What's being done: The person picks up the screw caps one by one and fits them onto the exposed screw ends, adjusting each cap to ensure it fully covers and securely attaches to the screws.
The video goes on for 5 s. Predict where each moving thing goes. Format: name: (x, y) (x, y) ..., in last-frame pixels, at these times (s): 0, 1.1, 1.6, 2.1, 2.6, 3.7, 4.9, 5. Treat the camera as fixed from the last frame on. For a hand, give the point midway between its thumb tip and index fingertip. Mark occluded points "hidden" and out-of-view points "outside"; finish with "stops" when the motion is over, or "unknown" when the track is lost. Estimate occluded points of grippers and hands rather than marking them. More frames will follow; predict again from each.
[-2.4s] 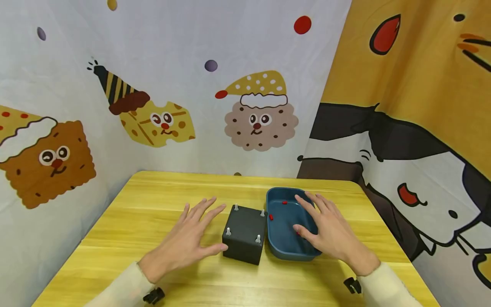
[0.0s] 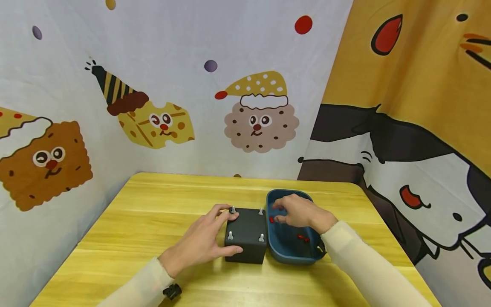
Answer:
small red screw cap: (272, 220) (272, 220) hidden hidden hidden (277, 209) (267, 205) (265, 206)
right hand: (275, 216) (273, 219) (273, 222) (273, 222) (273, 221) (278, 213) (266, 209) (264, 209)

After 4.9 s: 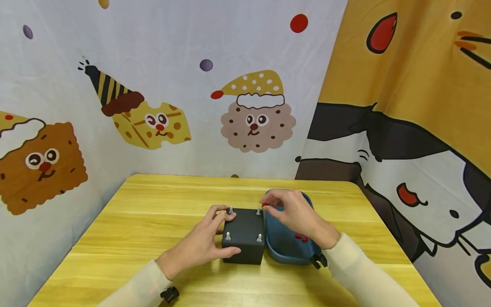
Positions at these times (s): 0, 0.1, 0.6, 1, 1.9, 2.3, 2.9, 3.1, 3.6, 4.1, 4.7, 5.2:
right hand: (263, 209) (262, 209) (258, 210) (258, 212) (258, 213) (261, 210) (277, 200) (280, 200) (282, 202) (282, 206) (284, 208) (284, 211)

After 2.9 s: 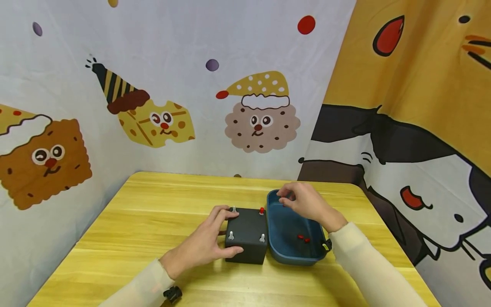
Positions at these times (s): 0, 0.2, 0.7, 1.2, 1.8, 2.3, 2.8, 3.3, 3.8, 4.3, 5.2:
small red screw cap: hidden (285, 205) (286, 205) hidden hidden hidden (274, 210) (275, 206) (274, 207) (274, 208) (270, 215)
right hand: (280, 201) (284, 200) (285, 203) (285, 207) (287, 209) (287, 211) (286, 209) (276, 210) (275, 212) (275, 210) (272, 217)

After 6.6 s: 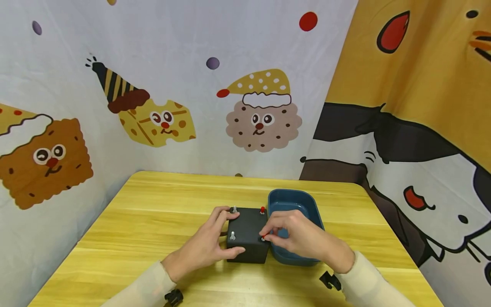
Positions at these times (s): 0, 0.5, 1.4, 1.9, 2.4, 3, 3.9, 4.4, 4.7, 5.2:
small red screw cap: (302, 237) (302, 237) (302, 237) (302, 237) (302, 237) (302, 237) hidden hidden (279, 210) (270, 210)
right hand: (265, 241) (264, 240) (264, 237) (278, 229) (286, 229) (295, 237) (296, 234) (287, 223) (279, 215) (268, 213)

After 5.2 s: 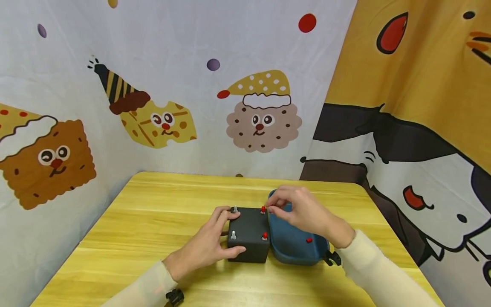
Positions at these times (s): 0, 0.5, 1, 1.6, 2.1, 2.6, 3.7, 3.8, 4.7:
small red screw cap: (270, 210) (257, 218) (240, 228) (235, 232) stops
right hand: (269, 212) (256, 221) (241, 232) (234, 234) (231, 236) (232, 238) (236, 241) (237, 241) (274, 223)

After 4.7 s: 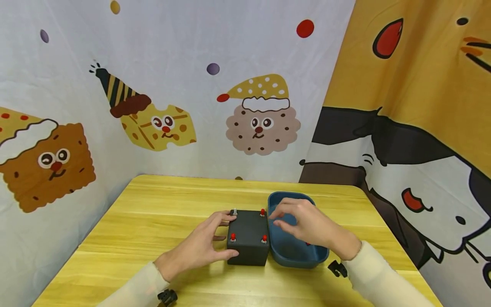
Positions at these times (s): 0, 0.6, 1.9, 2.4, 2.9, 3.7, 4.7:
small red screw cap: (308, 244) (308, 244) hidden hidden hidden (278, 209) (251, 202)
right hand: (274, 225) (289, 231) (308, 244) (301, 237) (291, 224) (278, 211) (249, 205)

